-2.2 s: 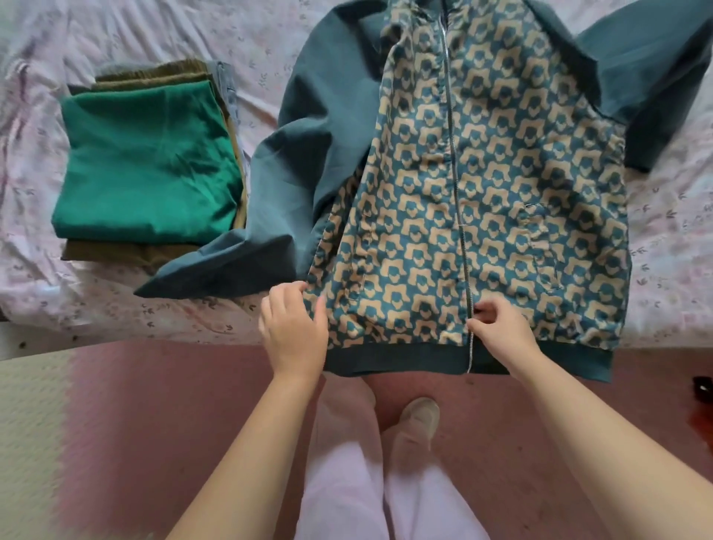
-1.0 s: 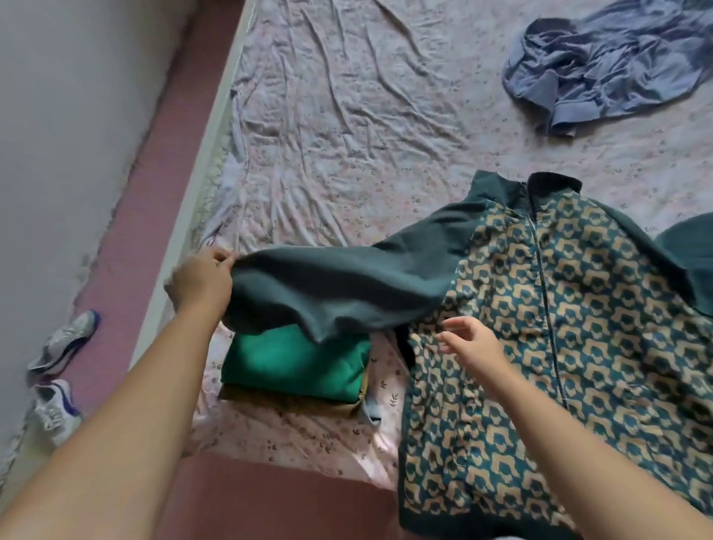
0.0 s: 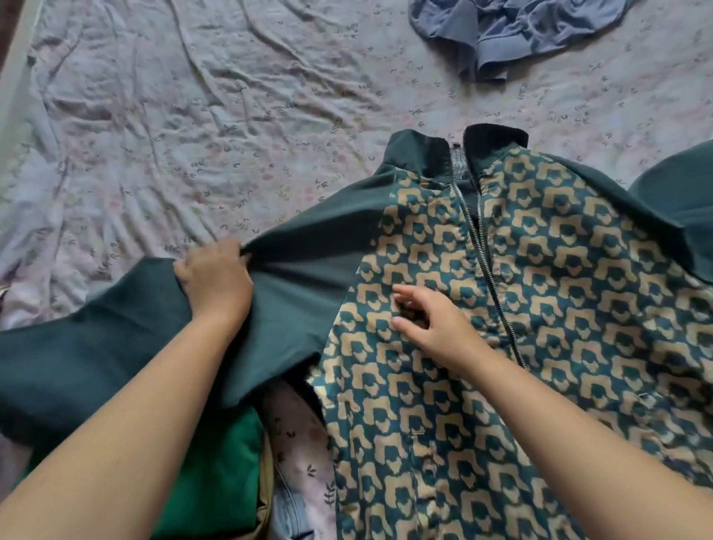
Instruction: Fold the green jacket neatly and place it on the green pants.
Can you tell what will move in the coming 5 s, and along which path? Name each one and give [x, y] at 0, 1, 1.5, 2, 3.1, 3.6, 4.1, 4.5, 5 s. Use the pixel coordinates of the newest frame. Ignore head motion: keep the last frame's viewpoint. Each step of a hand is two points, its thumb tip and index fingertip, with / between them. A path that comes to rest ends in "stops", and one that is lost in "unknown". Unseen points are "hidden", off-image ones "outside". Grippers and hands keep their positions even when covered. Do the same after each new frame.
green jacket with patterned front: [479, 334] [518, 339] [518, 339] [577, 305] [578, 303] [529, 297] [583, 265] [672, 241] [652, 255]
left hand: [236, 255]/[226, 254] [503, 320]/[470, 301] [666, 271]/[629, 251] outside [616, 135]/[601, 146] outside/[685, 220] outside outside outside
right hand: [390, 316]/[390, 282] [518, 286]/[508, 260] outside outside outside outside outside outside outside

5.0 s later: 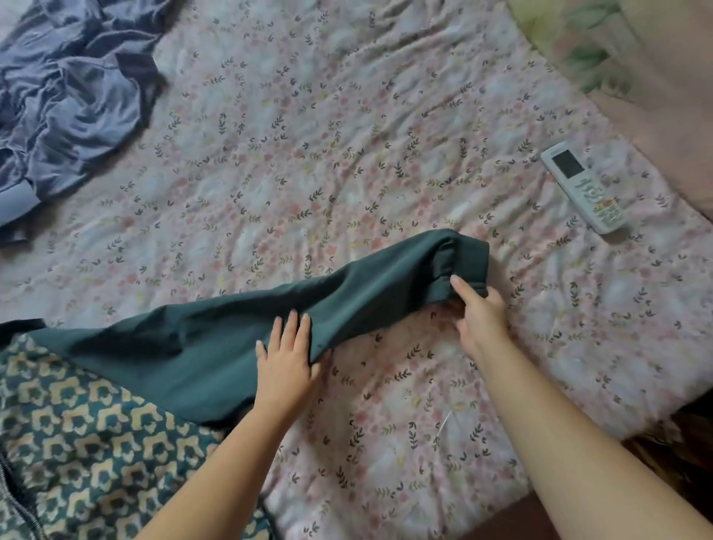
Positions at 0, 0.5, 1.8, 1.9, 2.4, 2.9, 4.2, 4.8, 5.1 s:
green jacket with patterned front: [128, 434] outside outside outside outside outside outside outside outside
left hand: [324, 346]/[302, 306] [118, 510]/[113, 473] outside outside [77, 532]/[91, 478] [68, 394]/[63, 375] outside/[21, 509] outside outside
right hand: [448, 278]/[458, 276] [168, 383]/[166, 349] [86, 519]/[60, 493] [76, 521]/[37, 507] [165, 526]/[163, 478] [195, 497]/[212, 473] [104, 539]/[117, 502] outside outside

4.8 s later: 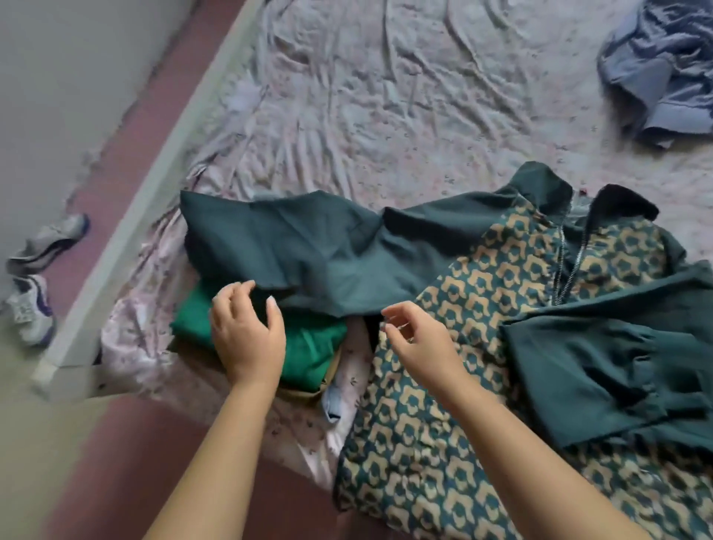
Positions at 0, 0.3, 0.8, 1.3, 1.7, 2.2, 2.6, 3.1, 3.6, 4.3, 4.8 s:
green jacket with patterned front: [524, 367] [492, 346] [536, 356] [532, 376] [513, 376] [522, 374] [511, 376] [545, 397] [536, 379] [546, 382] [539, 387]
left hand: [267, 296]/[250, 286] [268, 279]/[234, 287] [376, 235]/[337, 172] [508, 365]/[489, 331] [544, 334]/[533, 319] [681, 411]/[686, 379] [683, 468]/[679, 439] [489, 366]/[482, 332] [414, 357]/[405, 331] [399, 351]/[394, 330] [423, 370]/[408, 337]
right hand: [385, 323]/[378, 313] [335, 308]/[330, 300] [453, 295]/[447, 282] [627, 372]/[642, 364] [570, 334]/[597, 320] [709, 448]/[695, 430] outside [712, 438]/outside [607, 391]/[630, 384] [607, 388]/[632, 374] [617, 406]/[650, 401]

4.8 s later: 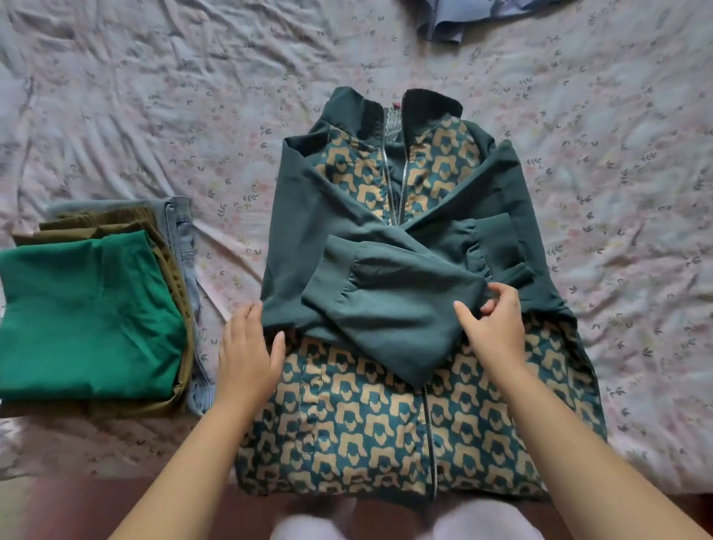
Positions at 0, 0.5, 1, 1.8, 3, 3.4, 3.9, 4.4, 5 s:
green jacket with patterned front: [412, 306] [406, 275] [396, 245] [401, 230] [411, 326] [412, 318] [399, 292] [407, 291] [417, 373]
left hand: [279, 333]/[258, 306] [332, 171]/[318, 149] [340, 95]/[333, 88] [308, 79]/[315, 78] [308, 217]/[310, 210] [300, 236]/[306, 232] [289, 210]/[291, 204] [288, 198]/[286, 188] [304, 371]/[307, 373]
right hand: [458, 299]/[485, 284] [463, 145]/[470, 135] [451, 109]/[457, 100] [461, 84]/[477, 93] [450, 153]/[476, 78] [418, 144]/[430, 100] [388, 151]/[398, 144] [443, 103]/[446, 92] [490, 381]/[491, 383]

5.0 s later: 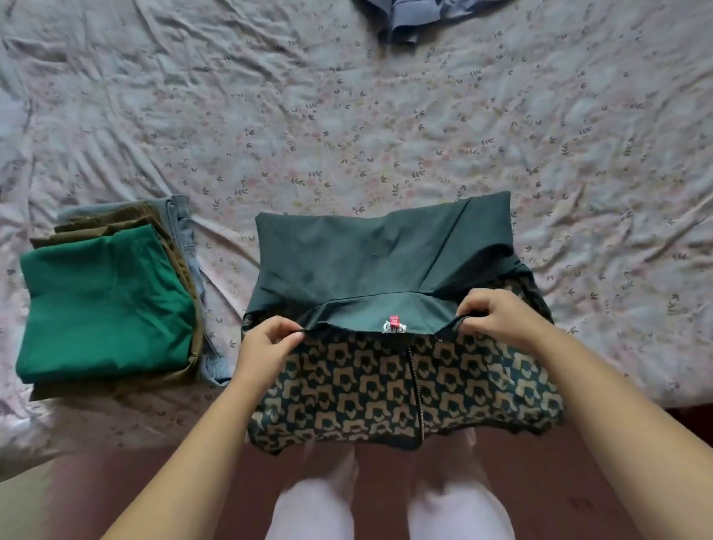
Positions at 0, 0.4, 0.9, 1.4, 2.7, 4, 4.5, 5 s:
green jacket with patterned front: [396, 323] [398, 318] [394, 325] [397, 325] [385, 265] [373, 265] [373, 265] [367, 263]
left hand: [300, 332]/[304, 331] [288, 289]/[273, 287] [257, 243]/[262, 255] [261, 228]/[256, 236] [264, 139]/[254, 141] [335, 254]/[332, 234] [349, 257]/[341, 235] [396, 281]/[389, 259]
right hand: [457, 324]/[457, 324] [457, 276]/[476, 283] [486, 247]/[485, 239] [490, 208]/[498, 215] [467, 123]/[479, 115] [389, 251]/[389, 229] [479, 238]/[487, 217] [485, 251]/[513, 215]

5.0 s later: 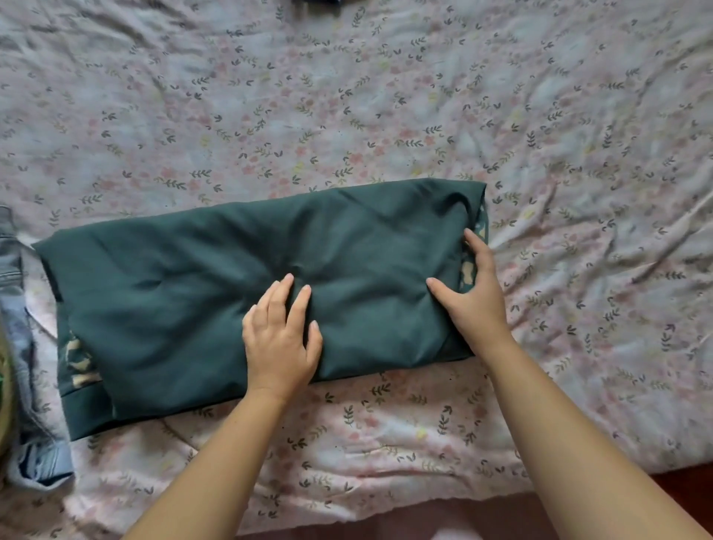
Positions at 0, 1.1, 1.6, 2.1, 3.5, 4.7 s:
green jacket with patterned front: [273, 295] [137, 318] [137, 318] [158, 321] outside outside
left hand: [312, 319]/[305, 289] outside [147, 296]/[136, 257] [105, 338]/[62, 295] outside [109, 263]/[126, 254]
right hand: [429, 276]/[464, 227] [23, 350]/outside [185, 295]/[199, 248] [215, 324]/[227, 253] outside [338, 260]/[345, 239]

